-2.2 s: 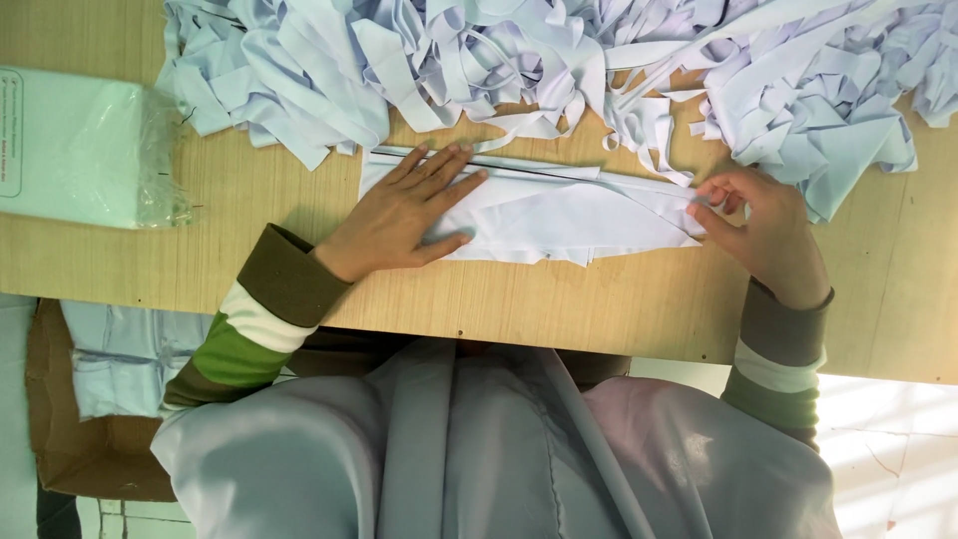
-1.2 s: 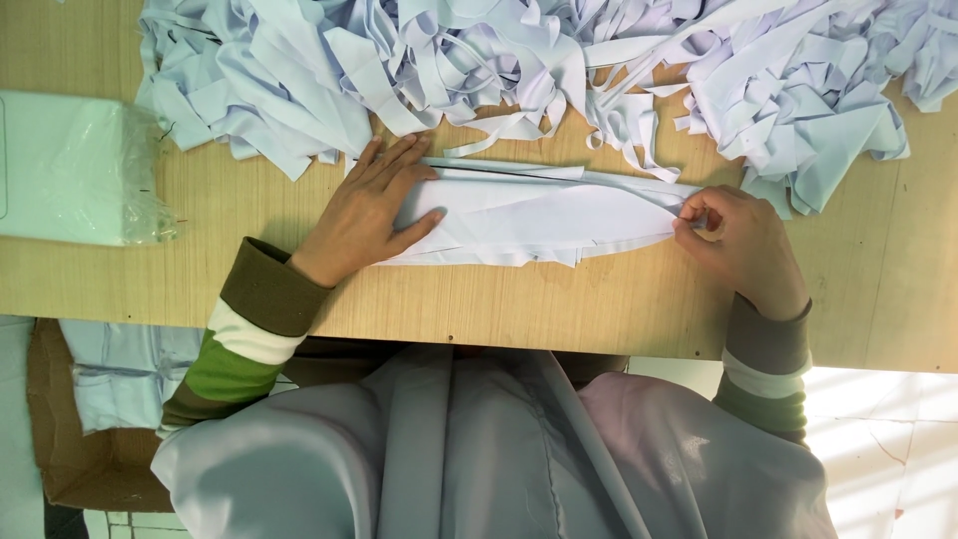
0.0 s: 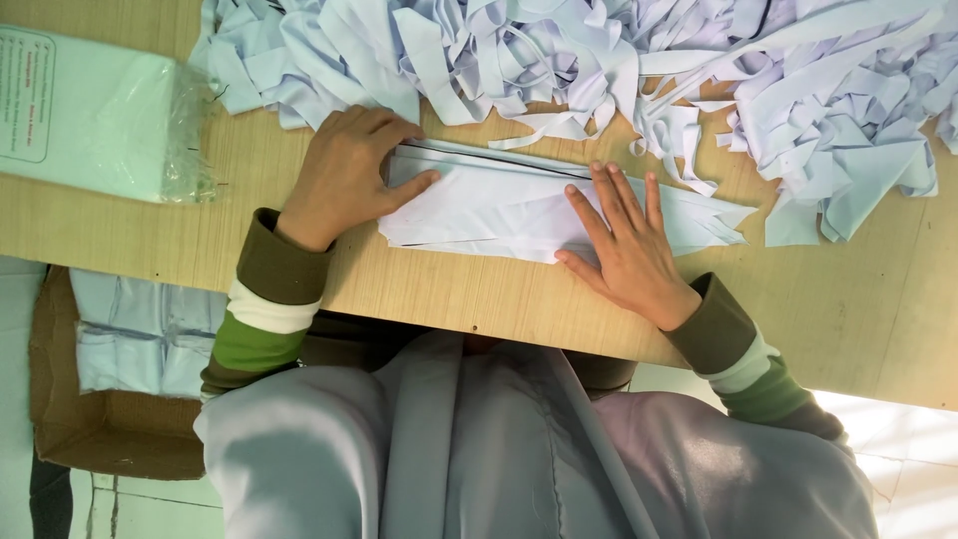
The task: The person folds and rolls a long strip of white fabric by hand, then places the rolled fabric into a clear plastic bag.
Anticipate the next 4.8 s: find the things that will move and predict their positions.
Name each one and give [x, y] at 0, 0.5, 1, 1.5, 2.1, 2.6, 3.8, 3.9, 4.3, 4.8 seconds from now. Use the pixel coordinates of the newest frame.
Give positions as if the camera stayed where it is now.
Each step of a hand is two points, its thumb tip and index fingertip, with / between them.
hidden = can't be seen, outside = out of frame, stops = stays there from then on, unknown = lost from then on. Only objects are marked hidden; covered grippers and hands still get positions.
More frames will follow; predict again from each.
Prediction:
long layered white fabric strip: [539, 205] [542, 207] [544, 204] [545, 208] [482, 217] [483, 202] [520, 209] [520, 209] [550, 223] [551, 209]
left hand: [435, 174]/[419, 140] [417, 180]/[390, 143] [422, 176]/[408, 169] [432, 163]/[413, 151] [448, 177]/[459, 154] [480, 214]/[482, 143] [491, 185]/[470, 174] [504, 184]/[482, 171] [566, 201]/[548, 175] [555, 161]/[523, 141]
right hand: [552, 253]/[562, 187] [435, 283]/[428, 205] [435, 280]/[428, 205] [456, 231]/[451, 182] [478, 192]/[477, 155] [493, 198]/[500, 129] [539, 215]/[513, 180] [543, 206]/[520, 179] [565, 169]/[555, 208] [561, 181]/[557, 192]

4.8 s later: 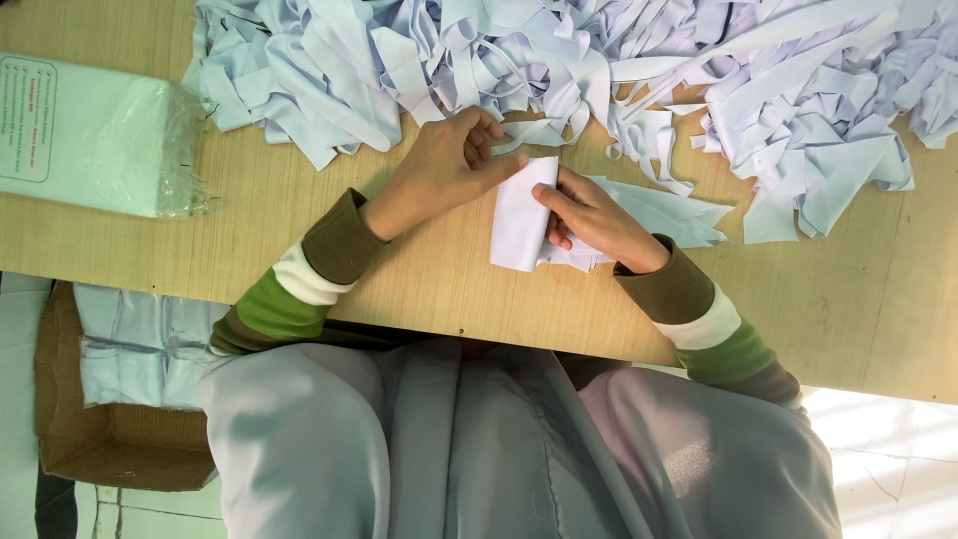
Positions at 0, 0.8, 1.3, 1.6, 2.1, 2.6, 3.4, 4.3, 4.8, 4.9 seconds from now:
long layered white fabric strip: [528, 214] [523, 201] [524, 200] [513, 192] [502, 164] [511, 138] [500, 169] [512, 160] [521, 167] [528, 159]
left hand: [526, 167]/[497, 149] [522, 156]/[511, 166] [526, 187]/[522, 161] [517, 183]/[520, 163] [422, 67]/[491, 122] [488, 135]/[488, 102] [484, 134]/[489, 153] [515, 172]/[515, 144] [511, 185]/[520, 170] [500, 189]/[512, 167]
right hand: [535, 186]/[534, 197] [541, 194]/[544, 141] [534, 192]/[549, 129] [527, 205]/[535, 155] [511, 155]/[500, 115] [531, 154]/[533, 111] [547, 178]/[522, 166] [528, 186]/[535, 150] [547, 183]/[529, 165] [553, 176]/[531, 159]

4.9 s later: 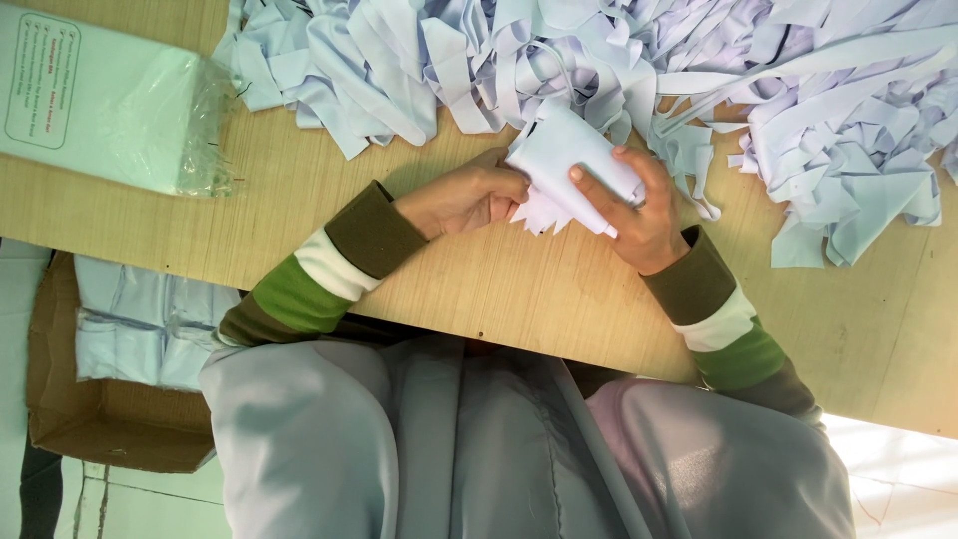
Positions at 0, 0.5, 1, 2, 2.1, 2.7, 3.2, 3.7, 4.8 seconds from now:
long layered white fabric strip: [569, 169] [561, 165] [555, 168] [554, 180] stops
left hand: [535, 196]/[547, 175] [556, 197]/[562, 152] [545, 185]/[545, 141] [549, 197]/[543, 157] [557, 186]/[542, 155] [552, 183]/[500, 134] [563, 219]/[564, 160] [445, 233]/[426, 174] [147, 194]/[123, 156]
right hand: [594, 189]/[574, 171] [589, 214]/[579, 132] [580, 188]/[581, 153] [578, 193]/[581, 153] [580, 194]/[596, 141] [573, 190]/[602, 144] [561, 204]/[560, 156] [436, 262]/[428, 224] [159, 174]/[149, 159]

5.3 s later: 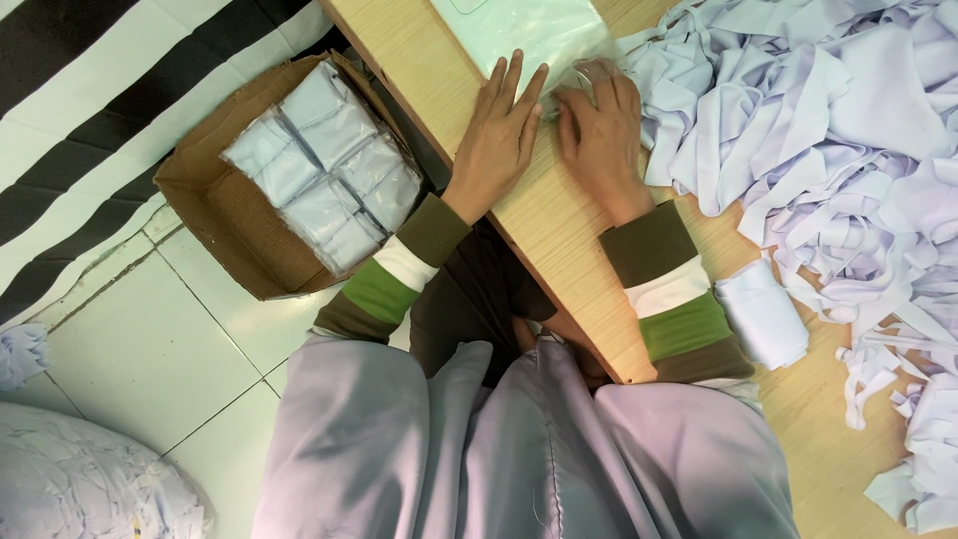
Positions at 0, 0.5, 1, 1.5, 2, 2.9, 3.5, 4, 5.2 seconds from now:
long layered white fabric strip: [762, 314] [762, 314] [762, 314] [762, 314] [762, 314] [762, 314] [762, 314] [762, 314] [726, 334]
clear plastic bag: hidden hidden [591, 102] [639, 191] [847, 362] [913, 272] [795, 407] [777, 345] [783, 299]
left hand: [541, 111]/[544, 66] [552, 117]/[547, 66] [561, 134]/[569, 84] [665, 253]/[698, 229] [864, 307]/[905, 313] [928, 179]/[919, 186] [863, 395]/[921, 358] [858, 349]/[899, 333] [870, 278]/[879, 264]
right hand: [568, 103]/[560, 92] [570, 113]/[561, 95] [600, 150]/[593, 146] [715, 268]/[698, 265] [888, 417]/[928, 367] outside/[932, 364] [866, 367]/[839, 380] [894, 376]/[912, 333] [764, 362]/[788, 348]

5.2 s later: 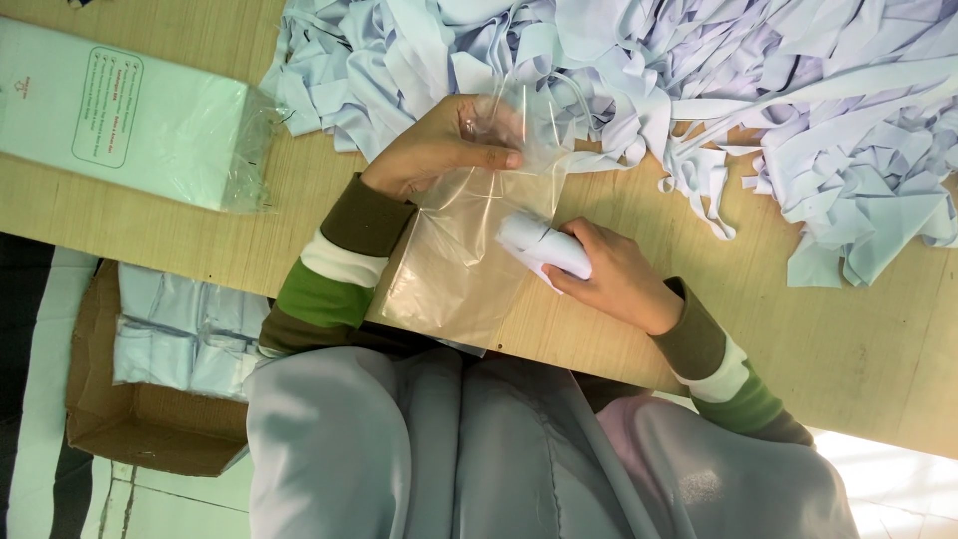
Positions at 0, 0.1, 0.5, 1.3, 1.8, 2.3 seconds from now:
long layered white fabric strip: [545, 250] [551, 251] [689, 188] [649, 176] [605, 183] [577, 168]
clear plastic bag: [473, 232] [474, 232] [484, 260] [478, 264] [480, 273] [485, 278]
left hand: [520, 162]/[521, 143] [518, 161]/[518, 142] [538, 228]/[561, 197] [537, 245]/[554, 206] [553, 225]/[579, 185] [561, 205]/[574, 182]
right hand: [550, 270]/[566, 241] [559, 267]/[576, 246] [699, 206]/[677, 176] [655, 186]/[639, 170] [610, 191]/[597, 181] [579, 180]/[594, 169]

